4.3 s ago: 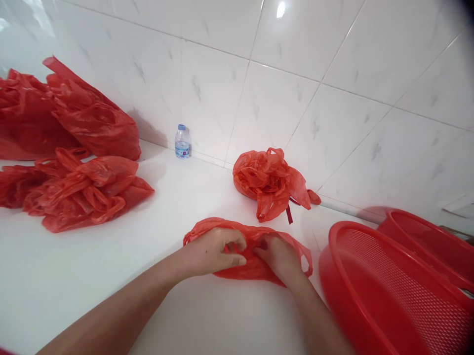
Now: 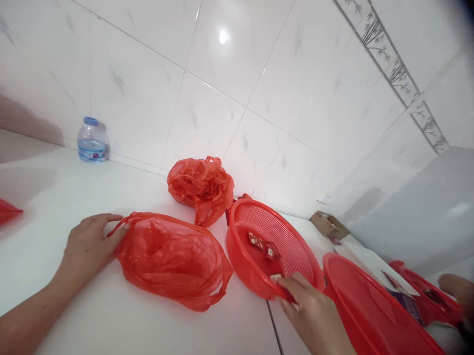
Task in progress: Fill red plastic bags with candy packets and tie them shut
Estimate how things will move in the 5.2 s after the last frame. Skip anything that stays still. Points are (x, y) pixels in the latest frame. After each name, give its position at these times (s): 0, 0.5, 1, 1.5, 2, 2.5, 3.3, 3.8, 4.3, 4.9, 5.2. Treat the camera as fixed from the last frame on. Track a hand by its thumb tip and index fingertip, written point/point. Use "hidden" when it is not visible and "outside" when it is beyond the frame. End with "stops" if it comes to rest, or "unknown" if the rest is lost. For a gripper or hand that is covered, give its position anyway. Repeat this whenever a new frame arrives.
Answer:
red plastic bag: (173, 260) (172, 257) (172, 257) (172, 258) (175, 259) (187, 273) (191, 261) (184, 267) (178, 279) (185, 256) (185, 258)
red plastic colander: (273, 249) (274, 265) (274, 265) (277, 268) (286, 272) (302, 280) stops
red plastic colander: (374, 311) (354, 279) (341, 259) (318, 234) stops
left hand: (126, 225)/(122, 220) (126, 226)/(122, 220) (126, 229)/(121, 221) (129, 224)/(123, 218) (127, 232)/(124, 217) (137, 234)/(136, 227) (149, 247)/(156, 236) (144, 300)/(168, 247) (173, 281)/(182, 249) (178, 289)/(183, 263) (173, 297)/(169, 310)

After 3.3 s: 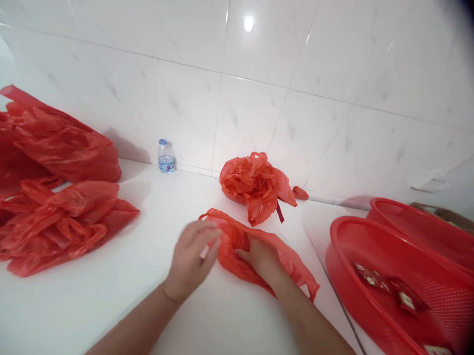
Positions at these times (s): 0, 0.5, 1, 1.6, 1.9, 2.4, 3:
red plastic bag: (252, 254) (246, 260) (243, 270) (246, 250) (246, 252) (248, 258) (243, 254)
red plastic colander: (404, 291) (404, 291) (404, 291) (404, 291) (404, 291) (404, 291) outside
left hand: (217, 241)/(222, 232) (219, 283)/(230, 240) (239, 271)/(242, 243) (246, 281)/(246, 257) (242, 286)/(240, 297) (222, 244)/(230, 237) (212, 227)/(200, 216)

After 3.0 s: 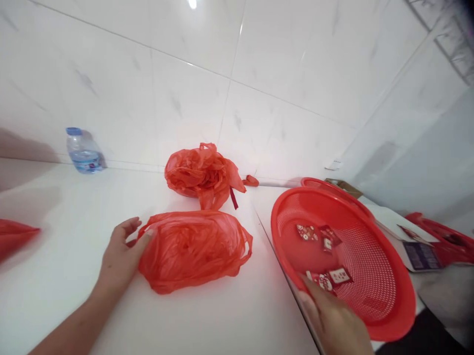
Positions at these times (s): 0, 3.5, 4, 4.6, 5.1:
red plastic colander: (341, 261) (314, 248) stops
dark red flower-print candy packet: (307, 233) hidden hidden (186, 264) (179, 244)
small dark red candy packet: (328, 240) hidden hidden (198, 266) (204, 235)
left hand: (153, 229)/(139, 220) (151, 235)/(153, 230) (153, 235)/(153, 229) (151, 234)/(152, 231) (134, 229)/(135, 231)

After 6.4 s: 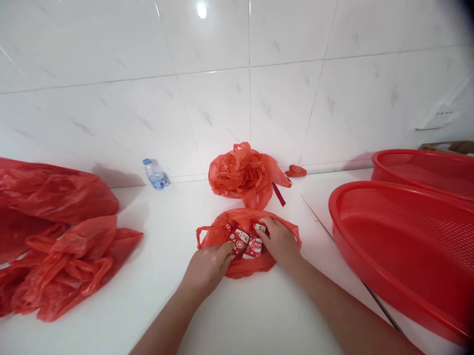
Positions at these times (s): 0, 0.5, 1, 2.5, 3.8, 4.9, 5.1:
dark red flower-print candy packet: (238, 244) (234, 245) (228, 248) (234, 253) stops
red candy packet with white label: (241, 235) (241, 235) (241, 235) (241, 236) (252, 227) (238, 227) (238, 227)
left hand: (228, 255)/(233, 256) (228, 256)/(230, 230) (225, 252)/(225, 244) (234, 240)/(240, 223) (227, 225)/(228, 224) (223, 225)/(225, 217) (214, 226)/(212, 215)
right hand: (261, 230)/(260, 225) (256, 238)/(250, 236) (254, 248)/(251, 227) (256, 237)/(249, 233) (256, 230)/(255, 229) (255, 233)/(252, 227) (256, 236)/(251, 231)

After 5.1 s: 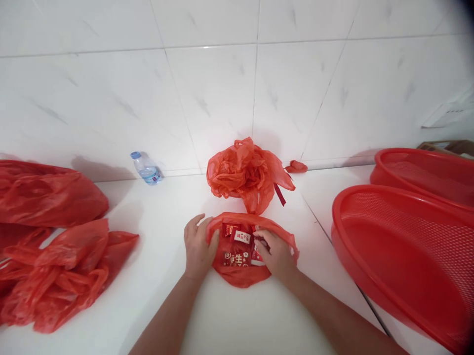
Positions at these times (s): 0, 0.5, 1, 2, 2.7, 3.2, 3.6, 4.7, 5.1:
red and white candy packet: (258, 253) (259, 250) (259, 246) (260, 242) (257, 240) stops
dark red flower-print candy packet: (236, 258) (236, 258) (240, 254) (240, 250) (243, 251) (243, 252) (244, 251) (239, 251) (237, 248)
left hand: (215, 231)/(213, 219) (219, 228)/(214, 215) (231, 247)/(235, 238) (234, 249)/(237, 248) (239, 252)/(239, 236) (235, 247)/(240, 251) (240, 251)/(243, 247) (241, 252)/(240, 257) (242, 254)/(240, 243)
right hand: (259, 241)/(253, 236) (257, 258)/(254, 236) (262, 246)/(260, 233) (258, 251)/(260, 229) (257, 254)/(253, 258) (253, 257)/(252, 253) (253, 255)/(255, 259) (248, 261)/(251, 264) (252, 257)/(253, 262)

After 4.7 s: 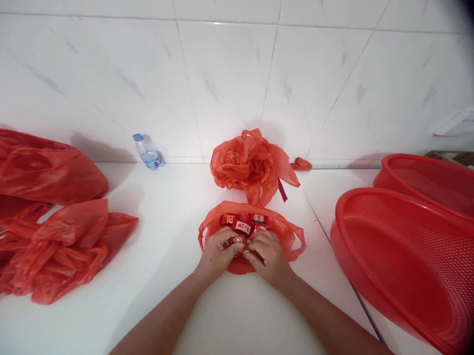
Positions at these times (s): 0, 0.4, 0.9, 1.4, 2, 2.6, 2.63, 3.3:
red and white candy packet: (259, 231) (259, 231) (257, 237) (260, 236) (249, 242) (255, 240) (254, 240) (250, 242)
dark red flower-print candy packet: (238, 242) (236, 239) (237, 236) (240, 235) (236, 243) (239, 246) (239, 246) (240, 253)
left hand: (241, 243)/(240, 248) (242, 244)/(241, 234) (232, 242)/(237, 228) (232, 242)/(240, 224) (246, 245)/(249, 234) (249, 256)/(244, 224) (248, 255)/(245, 225) (242, 244)/(246, 237)
right hand: (247, 252)/(249, 255) (251, 249)/(252, 253) (262, 237)/(259, 233) (260, 244)/(260, 225) (245, 259)/(250, 232) (262, 240)/(259, 241) (262, 240)/(259, 240) (260, 241)/(263, 243)

